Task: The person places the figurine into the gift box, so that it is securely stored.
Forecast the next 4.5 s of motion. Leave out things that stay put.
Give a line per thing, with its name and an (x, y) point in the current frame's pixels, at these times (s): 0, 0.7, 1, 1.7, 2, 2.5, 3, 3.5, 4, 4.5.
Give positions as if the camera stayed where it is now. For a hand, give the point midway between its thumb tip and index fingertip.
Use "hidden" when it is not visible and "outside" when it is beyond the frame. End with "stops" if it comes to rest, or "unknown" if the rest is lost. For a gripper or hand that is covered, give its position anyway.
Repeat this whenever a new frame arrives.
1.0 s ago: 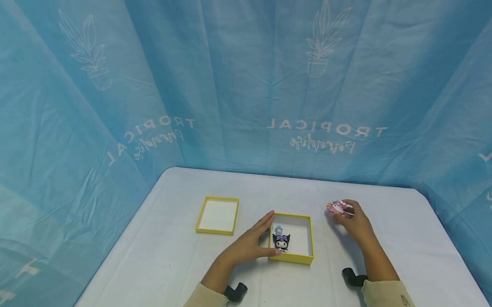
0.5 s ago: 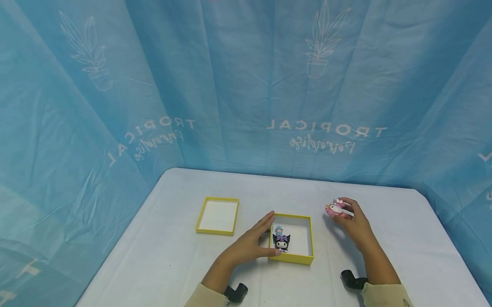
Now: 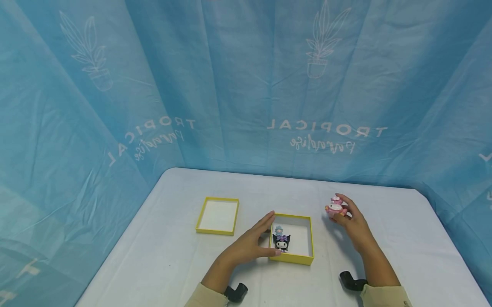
pink and white figurine: (336, 207) (334, 208) (331, 207) (327, 211) (327, 213) (325, 214) (324, 212) (323, 213) (318, 215) (311, 218)
right hand: (325, 201) (323, 203) (321, 204) (317, 206) (318, 205) (316, 205) (313, 209) (310, 211) (306, 213) (300, 216)

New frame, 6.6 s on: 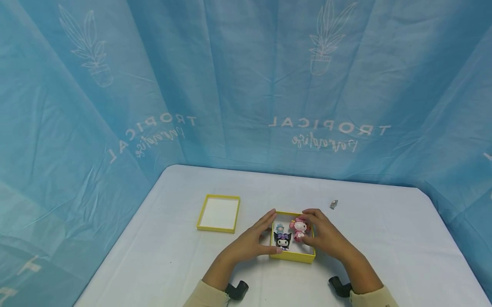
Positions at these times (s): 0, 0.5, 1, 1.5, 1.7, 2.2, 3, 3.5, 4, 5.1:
right hand: (290, 227) (289, 227) (290, 227) (290, 226) (290, 226) (291, 224) (302, 213) (309, 207) (315, 203) (327, 203)

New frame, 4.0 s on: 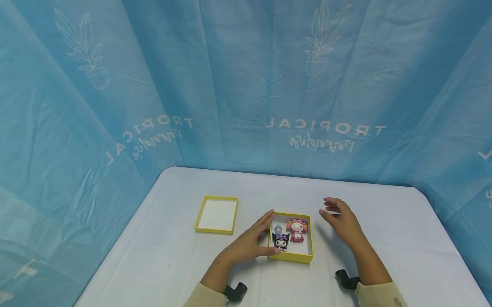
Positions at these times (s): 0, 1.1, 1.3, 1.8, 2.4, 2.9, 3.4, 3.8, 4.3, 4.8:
right hand: (313, 203) (324, 204) stops

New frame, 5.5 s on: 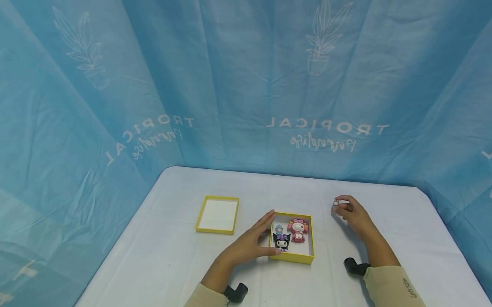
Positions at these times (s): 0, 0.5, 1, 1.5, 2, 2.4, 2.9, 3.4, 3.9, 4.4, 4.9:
tiny gray figurine: (336, 204) (336, 205) (334, 207) (328, 209) (324, 211) (321, 215) (316, 219) (311, 224) (307, 229) (304, 234) (301, 242)
right hand: (325, 202) (326, 201) (324, 202) (318, 203) (313, 206) (311, 211) (306, 215) (302, 220) (296, 226) (294, 231) (291, 239)

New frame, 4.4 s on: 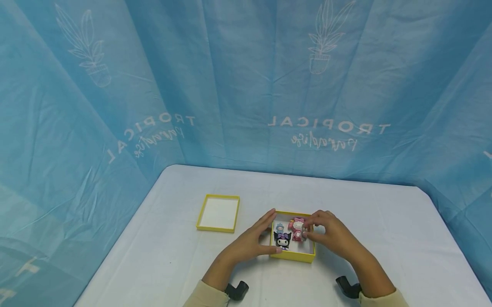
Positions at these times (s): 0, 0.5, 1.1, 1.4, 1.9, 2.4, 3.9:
tiny gray figurine: (304, 233) (302, 241) (300, 246) stops
right hand: (295, 230) (292, 238) (290, 244) (290, 246) (290, 248) (290, 249) (287, 232)

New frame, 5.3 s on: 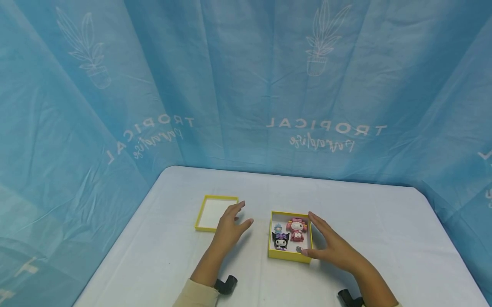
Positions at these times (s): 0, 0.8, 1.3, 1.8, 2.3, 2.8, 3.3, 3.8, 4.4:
yellow gift box lid: (217, 214) (217, 214) (217, 214) (216, 214) (215, 213) (215, 211) (219, 201) (223, 199) (235, 202)
left hand: (242, 210) (229, 207) (228, 210) (226, 213) (226, 213) (223, 209) (218, 203) (212, 199) (216, 195)

